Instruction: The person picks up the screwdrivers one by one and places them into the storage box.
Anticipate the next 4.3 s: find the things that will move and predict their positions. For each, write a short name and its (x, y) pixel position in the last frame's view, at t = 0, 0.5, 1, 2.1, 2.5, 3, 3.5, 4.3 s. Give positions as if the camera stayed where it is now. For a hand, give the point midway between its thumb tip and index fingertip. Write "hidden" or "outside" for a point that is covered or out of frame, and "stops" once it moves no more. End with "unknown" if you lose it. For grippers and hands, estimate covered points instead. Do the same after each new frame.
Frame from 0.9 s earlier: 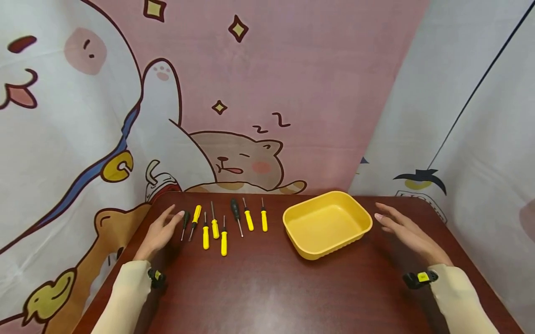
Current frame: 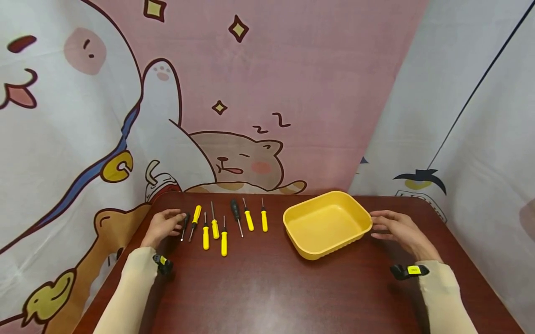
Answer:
small black screwdriver: (186, 224) (187, 223) (187, 222) (185, 223) (184, 221) (188, 215) (195, 211) (210, 205)
left hand: (188, 213) (192, 218) (192, 220) (190, 220) (190, 217) (195, 211) (201, 208) (216, 203)

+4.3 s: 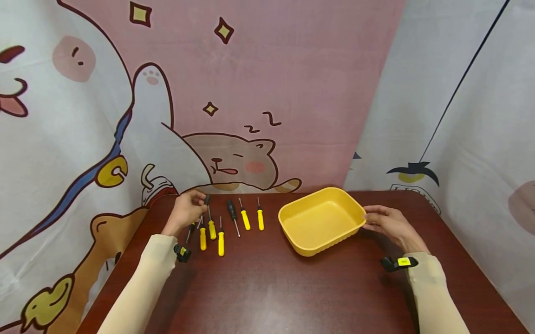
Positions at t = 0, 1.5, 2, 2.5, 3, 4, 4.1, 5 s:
small black screwdriver: (205, 206) (241, 210) (254, 208) (262, 207) (273, 203) (297, 200) (301, 201) (324, 206)
left hand: (211, 203) (249, 207) (261, 207) (271, 206) (282, 202) (306, 201) (309, 201) (333, 206)

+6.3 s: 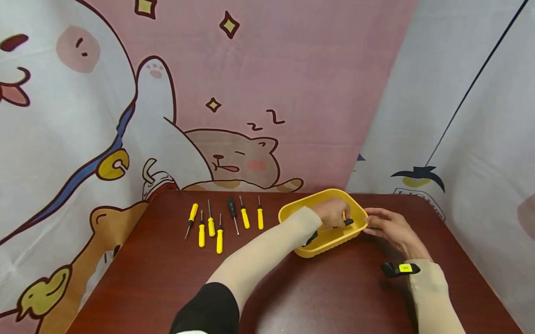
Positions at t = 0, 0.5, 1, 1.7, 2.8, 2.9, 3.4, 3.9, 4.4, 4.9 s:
left hand: (354, 226) (355, 229) (358, 231) (360, 229) (362, 223) (363, 222) (363, 217) (355, 208) (345, 199) (328, 191)

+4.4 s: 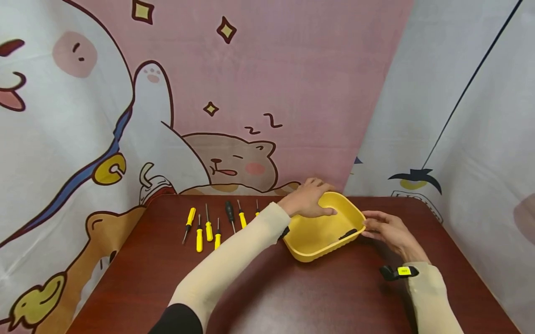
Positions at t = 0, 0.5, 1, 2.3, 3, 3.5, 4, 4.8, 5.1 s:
left hand: (343, 201) (326, 193) (310, 192) (270, 196) (244, 199) (223, 203) (205, 204) (194, 215) (193, 217)

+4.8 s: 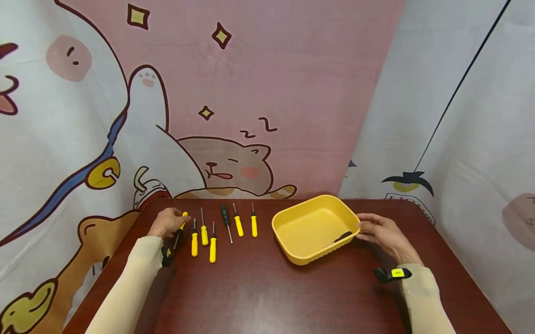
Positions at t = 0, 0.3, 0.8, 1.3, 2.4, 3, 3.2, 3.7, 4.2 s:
yellow and black screwdriver: (181, 225) (183, 226) (182, 226) (182, 225) (184, 220) (190, 217) (194, 215) (203, 213) (211, 214)
left hand: (189, 218) (188, 220) (187, 222) (187, 223) (190, 216) (198, 213) (202, 212) (210, 210) (220, 209)

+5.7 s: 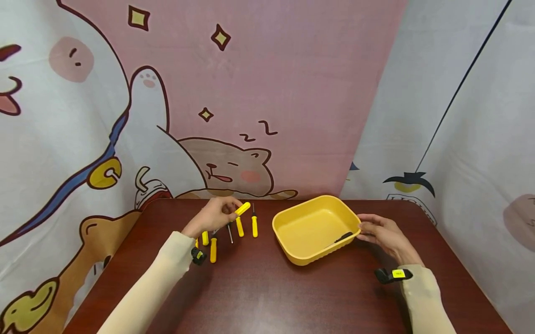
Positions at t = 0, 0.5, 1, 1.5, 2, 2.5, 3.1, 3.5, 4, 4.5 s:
yellow and black screwdriver: (235, 215) (243, 214) (252, 212) (265, 211) (275, 213) (286, 215) (300, 215) (310, 217) (321, 222) (328, 223)
left hand: (246, 212) (254, 213) (264, 211) (276, 210) (287, 212) (298, 213) (311, 213) (322, 216) (333, 220) (340, 223)

